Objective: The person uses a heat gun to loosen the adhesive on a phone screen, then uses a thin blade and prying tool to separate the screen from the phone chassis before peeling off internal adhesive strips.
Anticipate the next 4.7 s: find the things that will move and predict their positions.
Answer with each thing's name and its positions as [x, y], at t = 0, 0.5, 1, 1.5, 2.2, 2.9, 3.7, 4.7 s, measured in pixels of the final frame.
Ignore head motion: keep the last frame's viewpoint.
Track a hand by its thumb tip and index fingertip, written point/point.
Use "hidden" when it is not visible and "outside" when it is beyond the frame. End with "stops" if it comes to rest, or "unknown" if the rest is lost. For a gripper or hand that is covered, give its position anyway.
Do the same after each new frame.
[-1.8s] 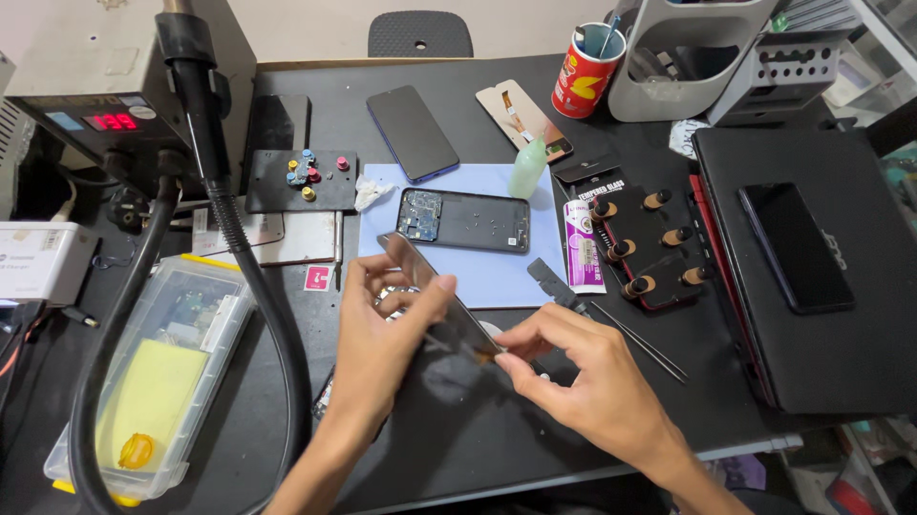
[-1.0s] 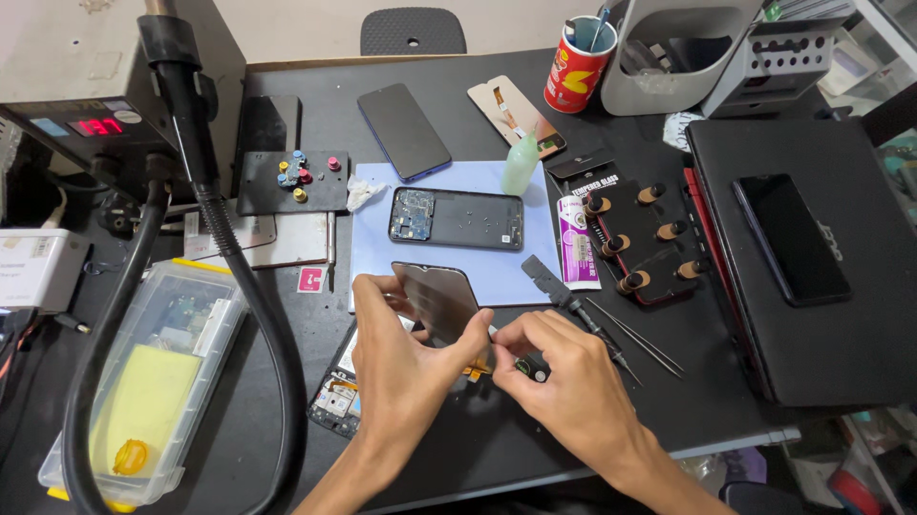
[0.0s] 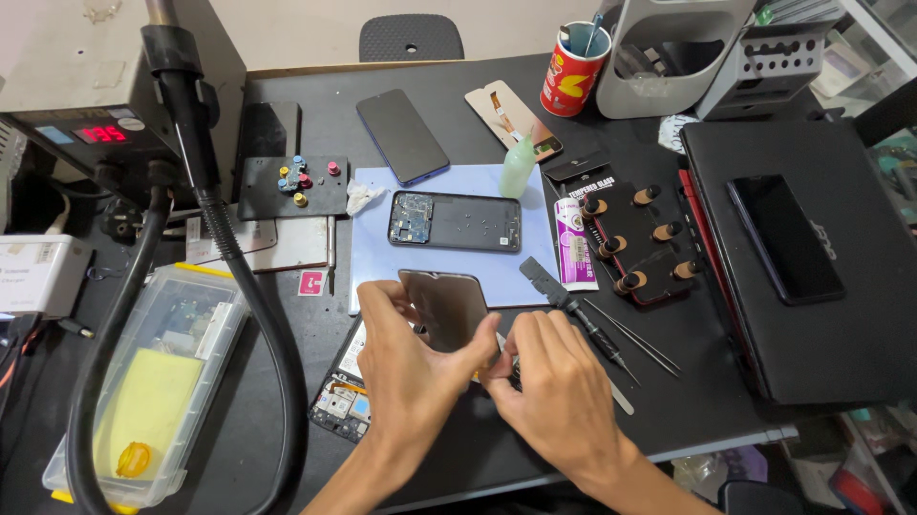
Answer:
phone screen panel with orange flex cable: [451, 318] [438, 308] [436, 314] [424, 351] [430, 362] [422, 352] stops
left hand: [497, 322]/[410, 298] [463, 299]/[395, 282] [446, 291]/[406, 288] [318, 253]/[437, 273] [341, 263]/[462, 310] [315, 264]/[421, 283] [311, 266]/[431, 297] [314, 276]/[421, 284]
right hand: [499, 360]/[516, 351] [560, 322]/[574, 330] [487, 352]/[483, 339] [472, 390]/[468, 386] [488, 386]/[491, 381] [528, 344]/[546, 350] [495, 392]/[497, 380] [489, 383]/[511, 366]

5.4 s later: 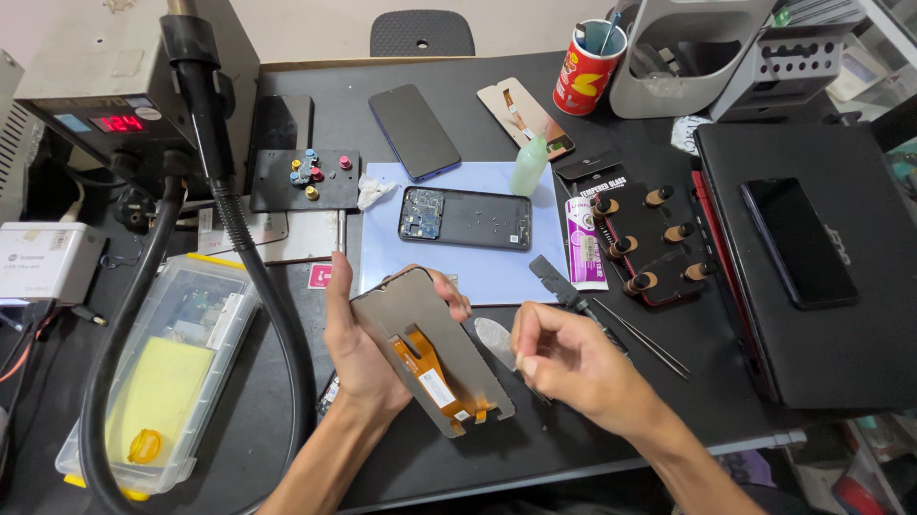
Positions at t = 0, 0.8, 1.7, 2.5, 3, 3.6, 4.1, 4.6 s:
phone screen panel with orange flex cable: [431, 352] [429, 350] [425, 346] [413, 338] [413, 341] [415, 346] [410, 337] [414, 344]
left hand: [329, 257]/[434, 295] [331, 256]/[440, 302] [324, 263]/[436, 289] [309, 248]/[393, 275] [306, 249]/[413, 293] [314, 258]/[434, 304] [300, 263]/[410, 275] [302, 254]/[412, 290]
right hand: [526, 371]/[534, 368] [507, 386]/[504, 374] [499, 377]/[517, 364] [524, 336]/[509, 323] [506, 395]/[505, 380] [502, 399]/[515, 383] [499, 376]/[519, 365] [537, 368]/[544, 368]

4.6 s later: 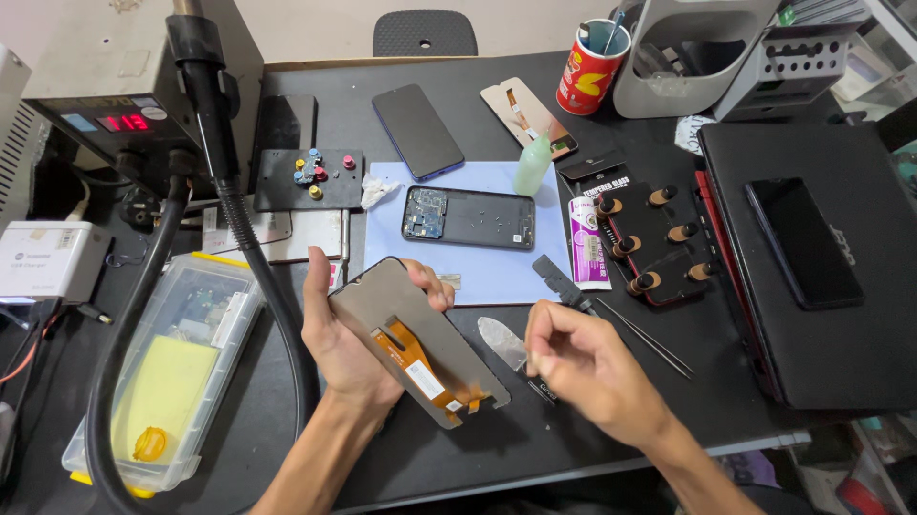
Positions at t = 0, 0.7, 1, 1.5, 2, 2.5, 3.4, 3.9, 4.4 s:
phone screen panel with orange flex cable: [418, 343] [419, 343] [420, 346] [415, 334] [424, 330] [490, 283] [482, 221] [486, 228] [486, 228]
black phone chassis with exposed internals: [373, 357] [373, 357] [373, 357] [373, 357] [373, 357] [373, 357] [390, 341] [471, 336] [506, 380]
left hand: [308, 252]/[417, 289] [317, 256]/[432, 301] [324, 262]/[444, 312] [308, 262]/[411, 273] [316, 273]/[407, 263] [366, 238]/[402, 212] [435, 338]/[393, 257] [441, 331]/[429, 249] [458, 366]/[477, 283]
right hand: [540, 368]/[548, 368] [508, 386]/[505, 371] [507, 391]/[515, 378] [514, 363]/[533, 355] [478, 423]/[477, 308] [502, 350]/[526, 269] [485, 276]/[522, 214] [579, 342]/[574, 306] [549, 436]/[537, 424]

